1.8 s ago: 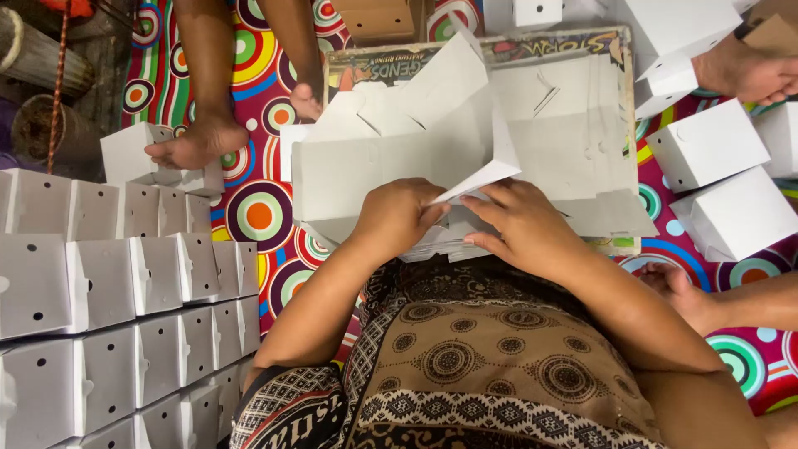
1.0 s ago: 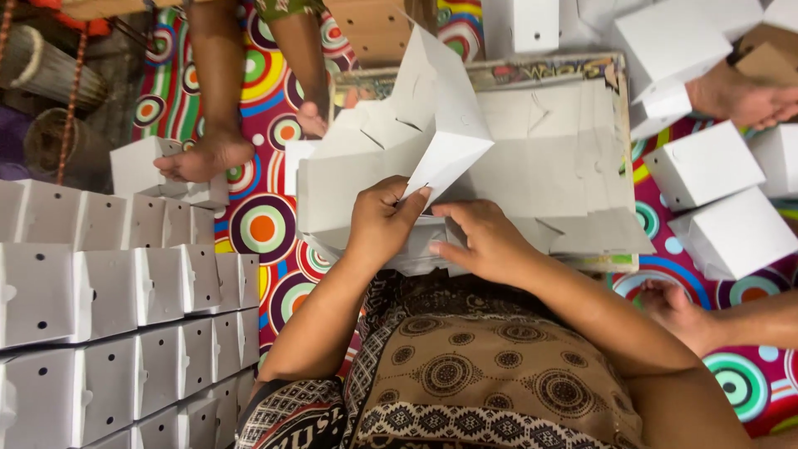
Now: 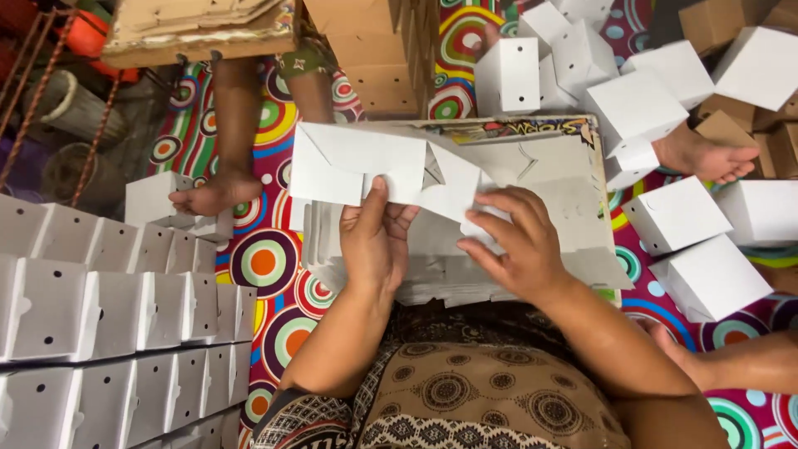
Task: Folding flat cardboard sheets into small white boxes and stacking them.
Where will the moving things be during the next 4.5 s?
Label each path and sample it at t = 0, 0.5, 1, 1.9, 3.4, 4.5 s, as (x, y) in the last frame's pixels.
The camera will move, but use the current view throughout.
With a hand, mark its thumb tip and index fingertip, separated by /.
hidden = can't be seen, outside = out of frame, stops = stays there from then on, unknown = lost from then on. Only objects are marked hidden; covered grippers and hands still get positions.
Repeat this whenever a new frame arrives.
white cardboard box folded from a sheet: (393, 172) (394, 180) (396, 204) (423, 172) (536, 208) (475, 184)
left hand: (379, 180)/(382, 178) (384, 199)/(401, 215) (377, 213)/(364, 191) (456, 206)/(474, 211) (482, 256)/(483, 270) (465, 195)/(450, 196)
right hand: (460, 238)/(467, 212) (472, 218)/(465, 207) (446, 229)/(441, 232) (465, 182)/(461, 184) (553, 252)/(563, 249) (505, 256)/(507, 245)

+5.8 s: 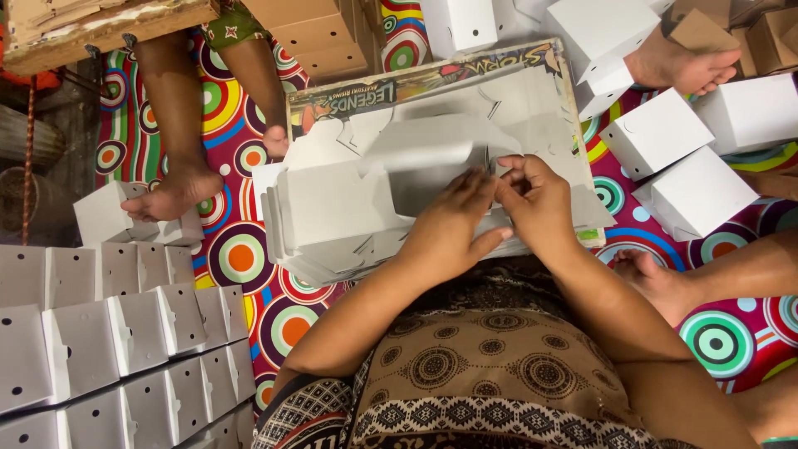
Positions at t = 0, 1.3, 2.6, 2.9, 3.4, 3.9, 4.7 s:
white cardboard box folded from a sheet: (434, 172) (450, 161) (450, 159) (453, 164) (455, 160) (453, 163) (443, 157)
left hand: (506, 233)/(496, 179) (404, 191)/(404, 177) (407, 193)/(414, 155) (406, 197)/(413, 158) (408, 194)/(416, 156) (431, 241)/(424, 178) (415, 200)/(394, 168)
right hand: (492, 183)/(500, 168) (500, 161)/(495, 162) (494, 164)/(489, 129) (511, 159)/(519, 106) (489, 161)/(497, 115) (490, 228)/(495, 145) (470, 176)/(477, 153)

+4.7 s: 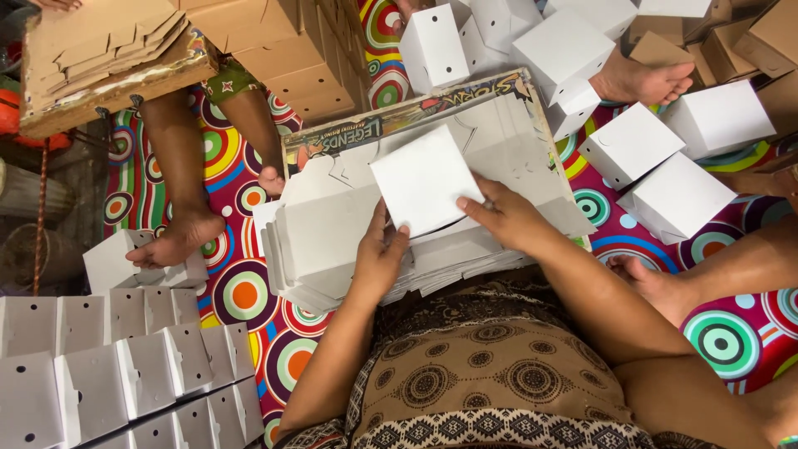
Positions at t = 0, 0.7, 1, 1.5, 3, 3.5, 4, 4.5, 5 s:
white cardboard box folded from a sheet: (362, 206) (362, 206) (407, 201) (412, 191) (386, 135) (377, 170) (377, 181) (458, 193) (441, 176)
left hand: (403, 224)/(383, 196) (439, 273)/(436, 254) (435, 267)/(436, 255) (414, 224)/(411, 233) (357, 133)/(362, 132) (381, 190)/(374, 194) (428, 204)/(407, 183) (450, 276)/(457, 236) (411, 247)/(427, 240)
right hand: (452, 198)/(458, 176) (527, 246)/(512, 222) (541, 243)/(531, 229) (529, 199)/(530, 199) (460, 233)/(476, 207) (443, 213)/(439, 217) (433, 192)/(426, 191) (456, 110)/(468, 121) (495, 80)/(491, 90)

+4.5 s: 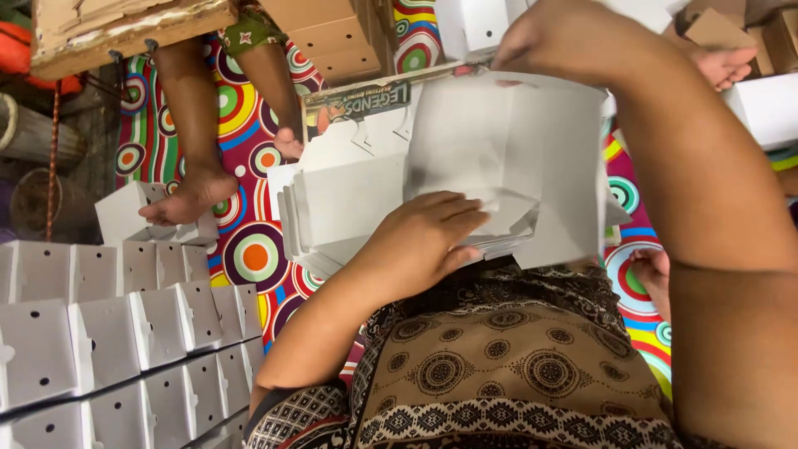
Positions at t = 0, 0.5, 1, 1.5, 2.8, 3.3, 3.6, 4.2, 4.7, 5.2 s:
white cardboard box folded from a sheet: (499, 168) (474, 150) (467, 140) (498, 133) (420, 144) (406, 170) (447, 170) stops
left hand: (477, 257)/(489, 216) (433, 223)/(450, 217) (464, 211)/(486, 206) (457, 190)/(464, 194) (407, 139)/(388, 142) (462, 166)/(452, 149) (503, 203)/(495, 161) (382, 197)/(354, 161) (408, 183)/(396, 159) (381, 171)/(382, 161)
right hand: (503, 77)/(513, 91) (545, 47)/(539, 58) (519, 191)/(508, 183) (534, 161)/(539, 169) (479, 183)/(474, 181) (477, 171)/(475, 162) (508, 175)/(517, 176) (509, 160)/(505, 138) (502, 160)/(493, 157) (511, 139)/(509, 161)

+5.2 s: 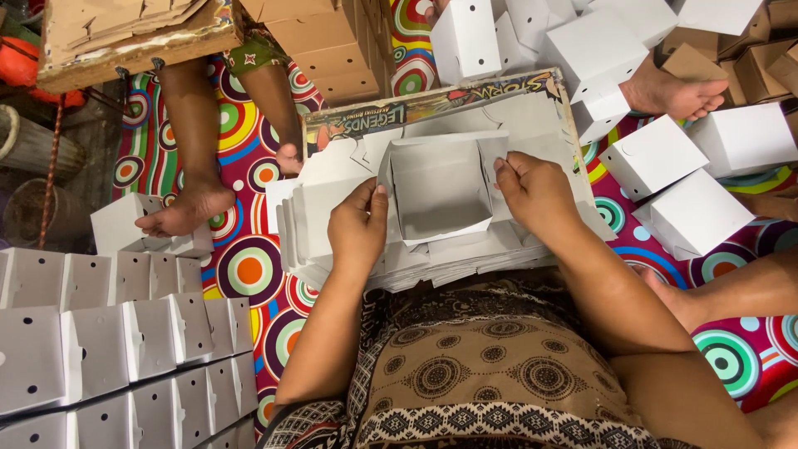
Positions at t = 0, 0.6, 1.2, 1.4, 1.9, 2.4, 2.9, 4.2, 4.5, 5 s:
left hand: (380, 190)/(380, 180) (389, 207)/(390, 201) (393, 207)/(397, 195) (392, 206)/(387, 175) (395, 207)/(393, 174) (420, 232)/(390, 167) (420, 225)/(422, 201) (449, 262)/(448, 250) stops
right hand: (503, 162)/(502, 183) (492, 179)/(490, 190) (484, 182)/(482, 181) (476, 181)/(487, 147) (473, 173)/(469, 145) (470, 201)/(487, 136) (469, 213)/(455, 191) (560, 242)/(550, 232) (559, 231)/(549, 225) (557, 244)/(548, 228)

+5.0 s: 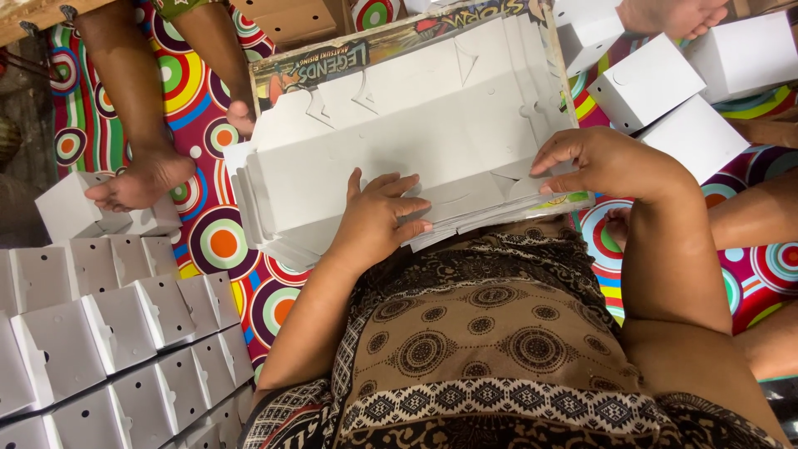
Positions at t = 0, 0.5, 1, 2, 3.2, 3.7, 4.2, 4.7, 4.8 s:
white cardboard box blank with holes: (409, 143) (410, 140) (410, 139) (414, 146) (392, 131) (337, 57) (375, 96) (381, 101) (388, 116)
left hand: (429, 227)/(427, 209) (431, 230)/(434, 205) (419, 206)/(423, 199) (444, 214)/(446, 194) (447, 189)/(456, 180) (302, 85)/(301, 79) (370, 134)/(352, 141) (397, 139)/(375, 132) (432, 156)/(415, 147)
right hand: (545, 193)/(535, 175) (546, 181)/(535, 176) (541, 182)/(529, 170) (539, 102)/(543, 114) (457, 167)/(459, 178) (434, 190)/(451, 148) (449, 154)/(438, 157) (457, 144)/(448, 151) (455, 136)/(446, 140)

